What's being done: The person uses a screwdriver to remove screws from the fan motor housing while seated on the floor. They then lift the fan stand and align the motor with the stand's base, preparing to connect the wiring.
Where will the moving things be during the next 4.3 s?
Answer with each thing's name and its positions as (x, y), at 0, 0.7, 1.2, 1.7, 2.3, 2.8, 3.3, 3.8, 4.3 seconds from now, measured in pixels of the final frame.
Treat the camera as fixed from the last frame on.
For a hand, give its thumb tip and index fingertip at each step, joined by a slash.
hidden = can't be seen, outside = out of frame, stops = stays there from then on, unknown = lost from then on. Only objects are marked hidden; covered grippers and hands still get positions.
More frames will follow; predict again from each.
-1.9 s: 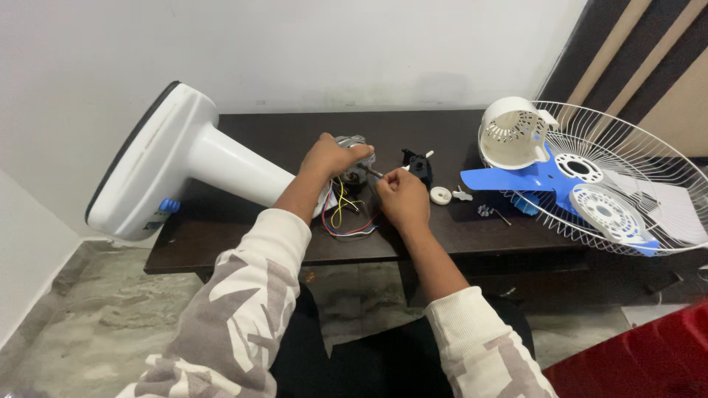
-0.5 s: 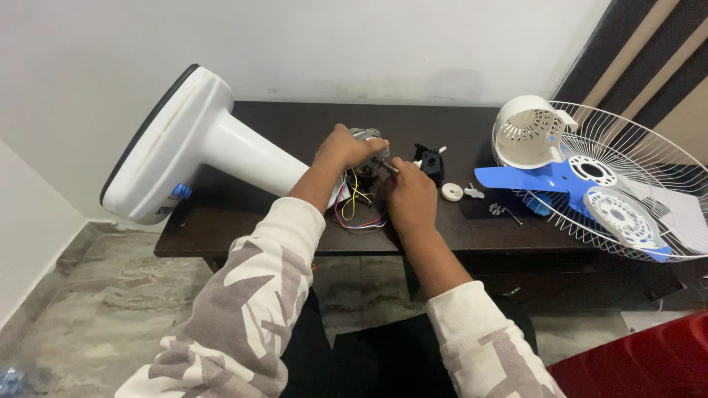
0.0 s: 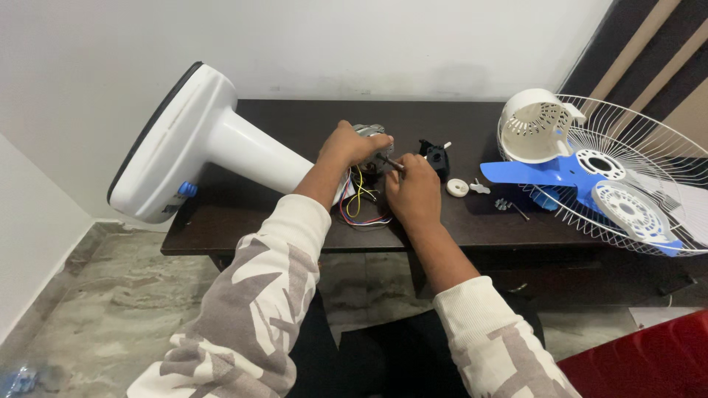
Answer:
screwdriver: (388, 180) (394, 180) (390, 180) (391, 187) (379, 190) (383, 188) (398, 173) (409, 160) (405, 163)
left hand: (390, 142)/(345, 132) (391, 142)/(346, 133) (390, 142)/(346, 134) (390, 143)/(347, 134) (389, 145)/(347, 138) (385, 140)/(350, 144) (380, 133)/(349, 147) stops
right hand: (391, 170)/(399, 167) (402, 165)/(408, 171) (393, 175)/(402, 174) (394, 177)/(396, 178) (378, 198)/(385, 192) (385, 186)/(385, 180) (402, 167)/(407, 169) (416, 159)/(418, 160) (410, 160)/(412, 161)

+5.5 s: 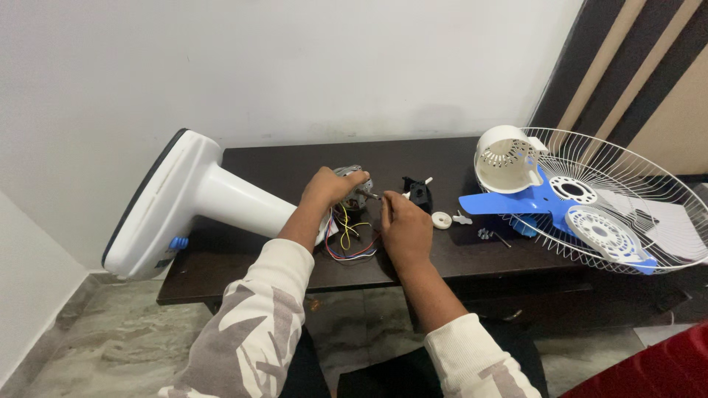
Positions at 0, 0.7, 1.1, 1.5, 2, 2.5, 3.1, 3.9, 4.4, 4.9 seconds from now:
right hand: (384, 200)/(387, 195) (381, 200)/(378, 193) (382, 194)/(377, 190) (377, 186)/(380, 176) (373, 188)/(381, 185) (374, 189)/(380, 183) (376, 191)/(380, 179) (384, 193)/(400, 174) (386, 195)/(383, 194) (384, 207)/(382, 194)

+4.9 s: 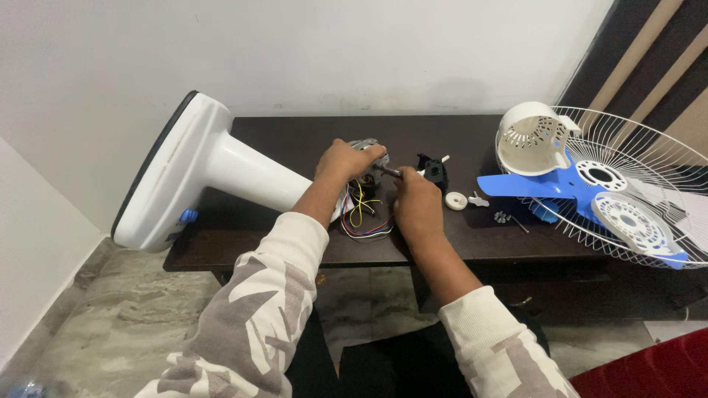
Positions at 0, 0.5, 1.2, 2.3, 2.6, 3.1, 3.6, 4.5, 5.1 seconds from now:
right hand: (401, 186)/(399, 171) (395, 178)/(398, 171) (394, 180)/(404, 182) (394, 180)/(399, 181) (397, 181)/(404, 185) (392, 182)/(402, 184) (401, 177)/(405, 183) (393, 187)/(393, 176) (392, 182)/(399, 185)

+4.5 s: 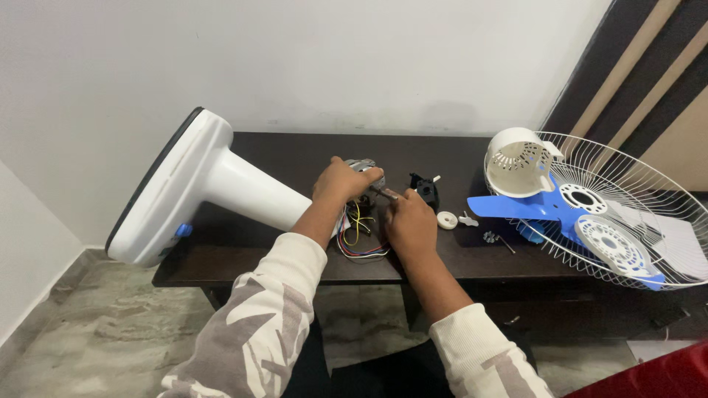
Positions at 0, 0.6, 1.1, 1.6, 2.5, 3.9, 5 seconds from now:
right hand: (389, 205)/(388, 194) (388, 200)/(394, 204) (387, 200)/(393, 198) (393, 197)/(397, 206) (384, 205)/(393, 202) (391, 196)/(396, 202) (398, 202)/(399, 200)

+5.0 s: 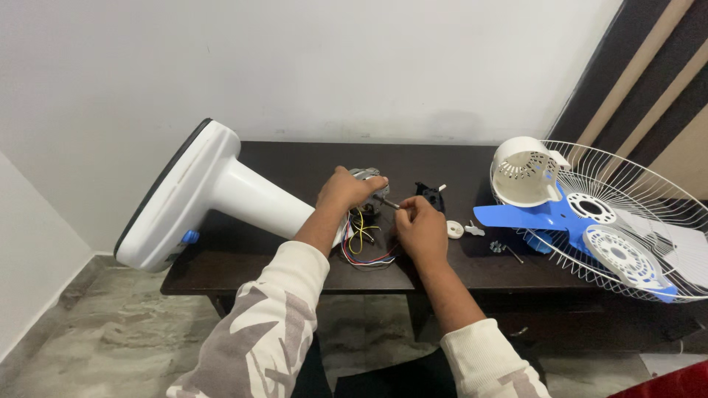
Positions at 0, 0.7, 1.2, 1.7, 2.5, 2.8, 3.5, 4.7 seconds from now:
right hand: (403, 211)/(403, 209) (390, 217)/(396, 210) (397, 210)/(404, 215) (403, 206)/(403, 212) (398, 216)/(395, 206) (399, 202)/(402, 216) (400, 201)/(404, 215) (400, 209)/(407, 210)

